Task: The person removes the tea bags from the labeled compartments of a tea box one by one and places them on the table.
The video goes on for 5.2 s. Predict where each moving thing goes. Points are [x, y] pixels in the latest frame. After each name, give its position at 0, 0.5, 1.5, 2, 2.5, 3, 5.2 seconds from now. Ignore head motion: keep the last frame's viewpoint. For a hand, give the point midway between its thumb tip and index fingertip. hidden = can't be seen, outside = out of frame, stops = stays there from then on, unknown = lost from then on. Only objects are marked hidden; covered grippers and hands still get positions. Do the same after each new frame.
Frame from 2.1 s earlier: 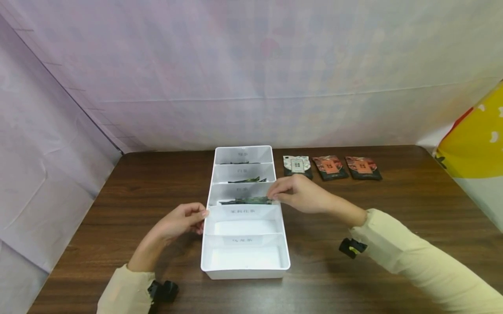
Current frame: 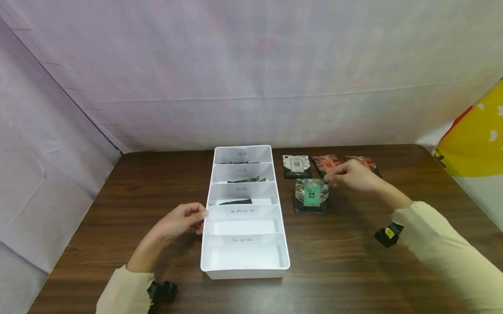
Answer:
green tea bag with grey-brown pattern: [311, 195] [308, 201] [305, 202] [304, 202] [304, 200] [301, 194] [301, 203]
right hand: [333, 178] [327, 184] [320, 197] [316, 201] [314, 194] [312, 189] [256, 191]

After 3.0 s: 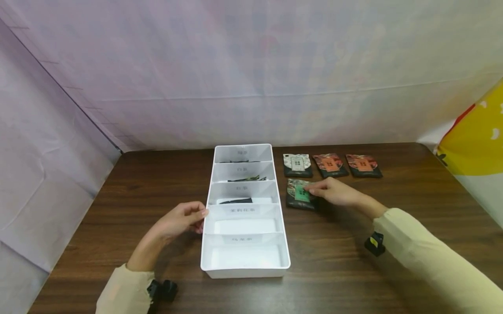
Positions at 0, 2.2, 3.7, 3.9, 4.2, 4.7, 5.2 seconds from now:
teal tea bag with black-white pattern: [237, 201] [237, 201] [237, 201] [237, 201] [233, 201] [237, 203] [249, 200]
right hand: [312, 188] [257, 190] [257, 199] [249, 197] [244, 199] [248, 202] [259, 198]

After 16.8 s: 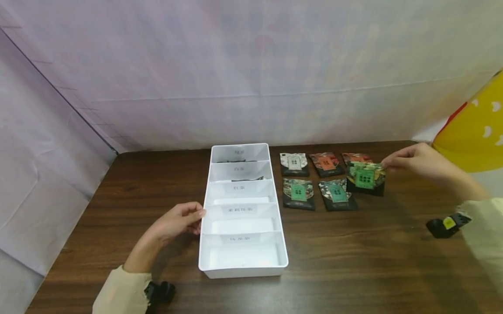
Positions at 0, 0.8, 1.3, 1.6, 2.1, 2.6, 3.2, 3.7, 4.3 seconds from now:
bright green and yellow tea bag: [365, 178] [380, 191] [373, 194] stops
right hand: [387, 161] [404, 176] [396, 179] [387, 187] [382, 194] [384, 192] [367, 175] [343, 161] [314, 156]

